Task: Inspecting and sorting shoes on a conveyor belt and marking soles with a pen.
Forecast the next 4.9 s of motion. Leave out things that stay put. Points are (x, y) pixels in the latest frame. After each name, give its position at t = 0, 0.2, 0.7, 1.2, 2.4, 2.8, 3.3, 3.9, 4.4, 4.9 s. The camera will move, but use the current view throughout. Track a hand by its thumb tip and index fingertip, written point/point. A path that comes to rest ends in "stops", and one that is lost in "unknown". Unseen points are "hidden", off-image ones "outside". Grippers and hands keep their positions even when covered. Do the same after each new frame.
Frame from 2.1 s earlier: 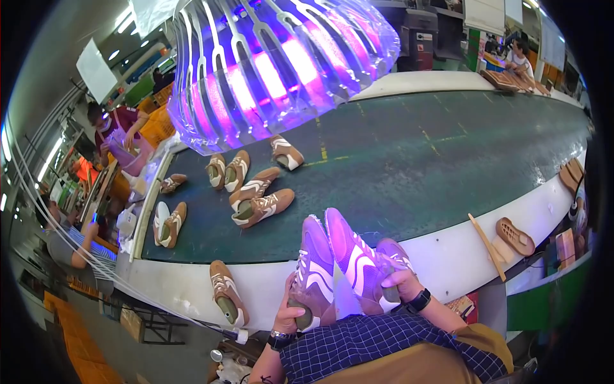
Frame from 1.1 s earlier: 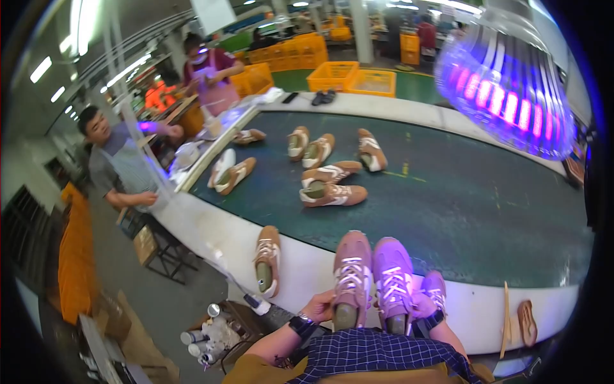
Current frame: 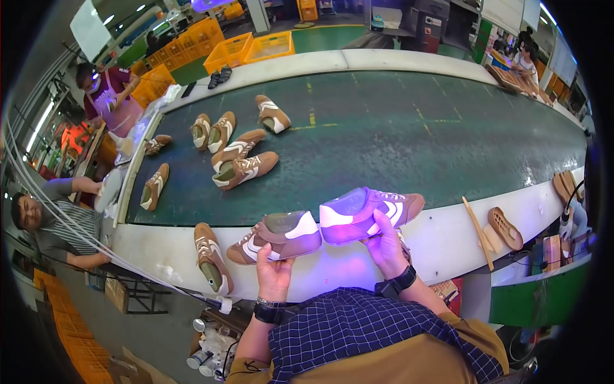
brown sneaker with white stripes: (275, 238) (275, 237) (277, 237) (275, 238) (250, 260) stops
brown sneaker with white stripes: (369, 215) (368, 216) (368, 217) (372, 218) (344, 244) (332, 246) (331, 232) (328, 219) (321, 237) (322, 241)
thin marking pen: hidden hidden hidden hidden hidden (353, 252) (367, 238) (368, 216) hidden hidden
left hand: (268, 245)/(271, 234) (268, 244)/(271, 234) (271, 243)/(274, 233) (273, 244)/(274, 233) (303, 269)/(267, 231) (338, 265)/(319, 217) (335, 250)/(318, 205) (336, 236)/(312, 201) (332, 259)/(321, 219) (329, 258)/(316, 221)
right hand: (377, 212)/(371, 203) (376, 214)/(370, 206) (376, 214)/(370, 207) (376, 220)/(373, 211) (353, 221)/(333, 226) (353, 239)/(334, 252) (345, 255)/(355, 235) (345, 230)/(357, 214) (340, 225)/(340, 217) (326, 222)/(326, 219)

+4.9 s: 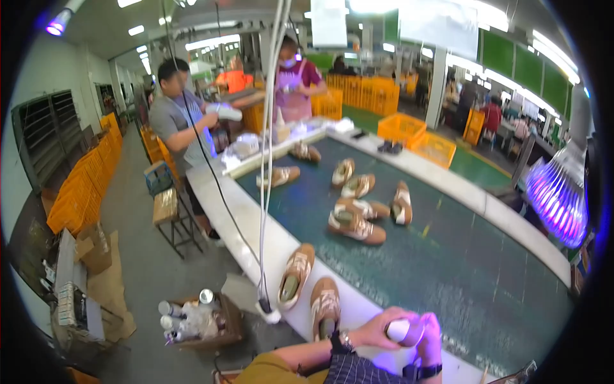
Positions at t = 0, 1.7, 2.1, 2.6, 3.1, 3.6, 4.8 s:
thin marking pen: hidden (460, 321) (455, 312) (454, 313) (454, 318) (453, 321) (445, 337)
right hand: (420, 320)/(420, 319) (443, 321)/(437, 321) (437, 313)/(433, 313) (437, 312)/(432, 313) (436, 316)/(432, 315) (435, 318)/(430, 317) (426, 331)/(422, 334)

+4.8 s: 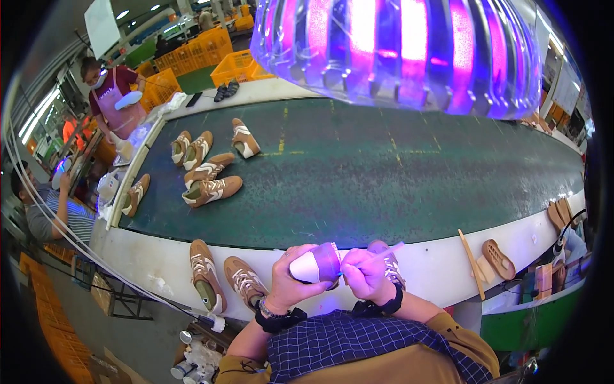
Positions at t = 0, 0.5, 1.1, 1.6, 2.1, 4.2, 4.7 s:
brown sneaker with white stripes: (246, 282) (246, 282) (246, 282) (246, 282) (246, 288) (236, 210) (236, 210)
brown sneaker with white stripes: (316, 265) (317, 267) (318, 269) (327, 268) (332, 275) (326, 271) (266, 145)
thin marking pen: (374, 257) (369, 232) (368, 233) hidden hidden hidden hidden
right hand: (346, 265)/(344, 270) (345, 243)/(339, 246) (347, 246)/(343, 249) (353, 250)/(330, 258) (352, 266)/(329, 276) (349, 259)/(329, 281) (279, 153)/(278, 158)

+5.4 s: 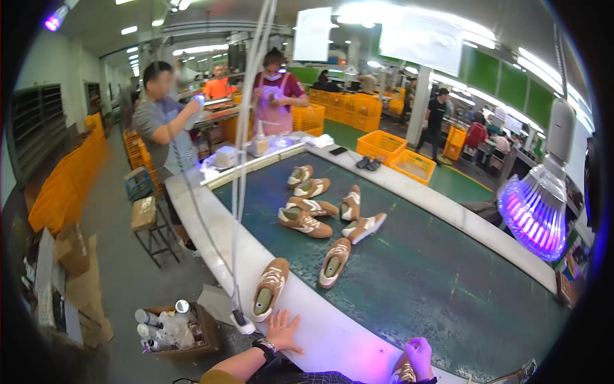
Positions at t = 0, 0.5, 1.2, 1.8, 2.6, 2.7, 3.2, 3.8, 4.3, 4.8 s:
brown sneaker with white stripes: (271, 288) (274, 279) (279, 290) (315, 315) (325, 329) (333, 332) (354, 328) (351, 330) (357, 328) (360, 340)
brown sneaker with white stripes: (405, 369) (403, 370) (405, 374) (402, 372) (403, 377) (404, 370) (391, 346) (390, 349) (392, 349) (394, 353)
left hand: (301, 351)/(298, 317) (275, 295)/(265, 278) (279, 314)/(269, 295) (305, 341)/(301, 313) (313, 345)/(315, 322) (317, 349)/(322, 326) (329, 351)/(342, 324) (318, 348)/(334, 337) (333, 350)/(343, 322) (349, 342)/(359, 342)
right hand: (404, 348)/(409, 344) outside/(419, 376) outside/(410, 383) outside/(410, 383) outside/(411, 381) (405, 383)/(412, 370) (396, 368)/(399, 352) (397, 375)/(398, 351) (396, 370)/(400, 354) (407, 359)/(394, 347)

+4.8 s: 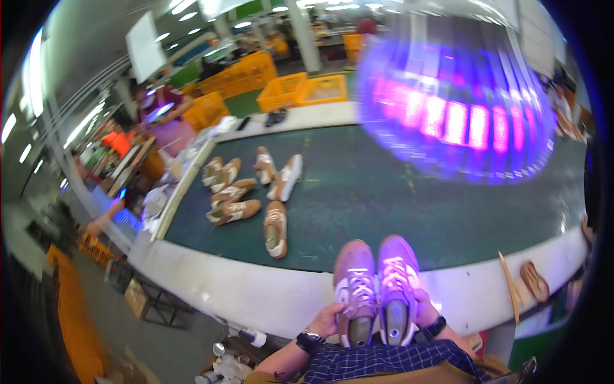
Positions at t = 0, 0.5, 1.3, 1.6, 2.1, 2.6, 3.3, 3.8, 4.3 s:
brown sneaker with white stripes: (356, 292) (326, 284) (327, 273) (328, 271) (329, 272) (324, 278) (269, 226) stops
brown sneaker with white stripes: (397, 288) (408, 272) (418, 263) (416, 264) (416, 266) (412, 268) (379, 296) (316, 152) (280, 172)
left hand: (342, 303)/(356, 295) (324, 286)/(331, 275) (309, 273)/(318, 264) (310, 272)/(319, 263) (313, 274)/(322, 265) (317, 277)/(323, 267) (299, 294)/(274, 287) (297, 308)/(278, 299) (298, 310)/(279, 300)
right hand: (411, 289)/(392, 282) (427, 267)/(412, 251) (425, 263)/(416, 254) (422, 263)/(413, 255) (422, 266)/(413, 257) (414, 272)/(408, 259) (365, 287)/(350, 281) (323, 169)/(324, 170) (411, 272)/(417, 260)

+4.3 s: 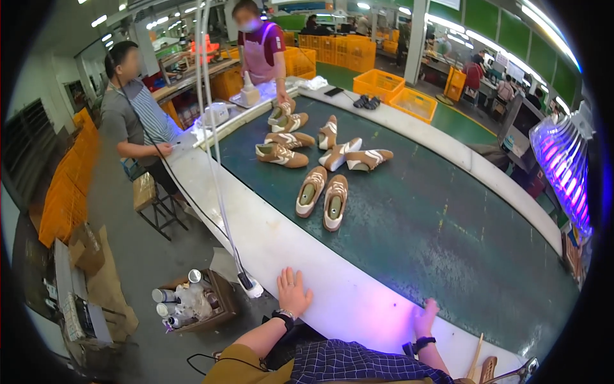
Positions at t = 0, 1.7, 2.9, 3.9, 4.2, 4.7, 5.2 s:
left hand: (311, 290)/(300, 272) (275, 301)/(262, 274) (320, 311)/(324, 293) (353, 300)/(357, 291) outside/(412, 366) unknown
right hand: (416, 310)/(426, 302) (444, 356)/(460, 349) (440, 374)/(455, 366) (442, 373)/(457, 364) stops

